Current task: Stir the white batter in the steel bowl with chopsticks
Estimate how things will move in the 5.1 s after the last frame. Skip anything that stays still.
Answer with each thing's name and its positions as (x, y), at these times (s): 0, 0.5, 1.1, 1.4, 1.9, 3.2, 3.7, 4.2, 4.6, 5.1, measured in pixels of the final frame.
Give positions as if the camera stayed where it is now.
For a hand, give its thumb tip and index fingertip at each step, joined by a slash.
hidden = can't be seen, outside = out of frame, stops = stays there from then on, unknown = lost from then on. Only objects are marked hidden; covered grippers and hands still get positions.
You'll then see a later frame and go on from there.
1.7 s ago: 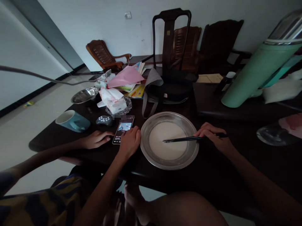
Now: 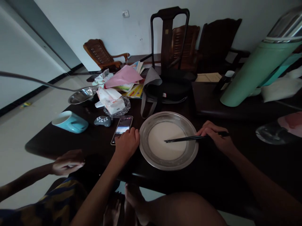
left hand: (137, 131)/(137, 136) (140, 129)/(139, 138) (139, 130)/(140, 140) (138, 130)/(142, 132) (139, 130)/(147, 126) stops

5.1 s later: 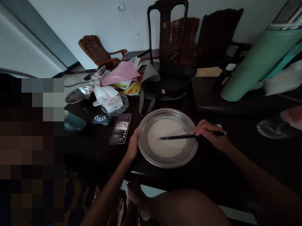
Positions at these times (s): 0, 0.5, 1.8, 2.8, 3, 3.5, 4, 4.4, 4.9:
pair of black chopsticks: (192, 136) (199, 132) (199, 132) (198, 135) (196, 131) (192, 136) (198, 132) (196, 136) (196, 131)
left hand: (138, 128)/(146, 124) (137, 128)/(146, 124) (138, 128)/(145, 124) (139, 128)/(147, 124) (133, 131)/(141, 128) (121, 155)/(122, 145) (125, 140)/(132, 137) (137, 129)/(145, 123) (137, 129)/(145, 124)
right hand: (201, 129)/(198, 136) (205, 124)/(201, 133) (206, 123)/(203, 133) (205, 125)/(202, 135) (203, 126)/(199, 133) (201, 128)/(199, 135) (204, 124)/(201, 133) stops

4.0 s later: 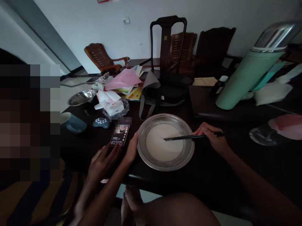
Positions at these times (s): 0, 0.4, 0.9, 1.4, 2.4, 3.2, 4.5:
left hand: (125, 143)/(132, 140) (137, 132)/(144, 128) stops

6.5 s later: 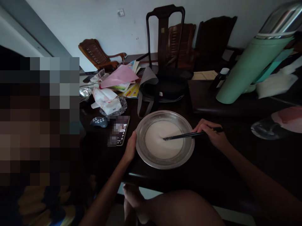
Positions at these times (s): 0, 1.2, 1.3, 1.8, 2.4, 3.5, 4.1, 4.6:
pair of black chopsticks: (193, 134) (192, 133) (194, 136) (191, 132) (188, 138) (194, 133) (192, 132) (190, 137)

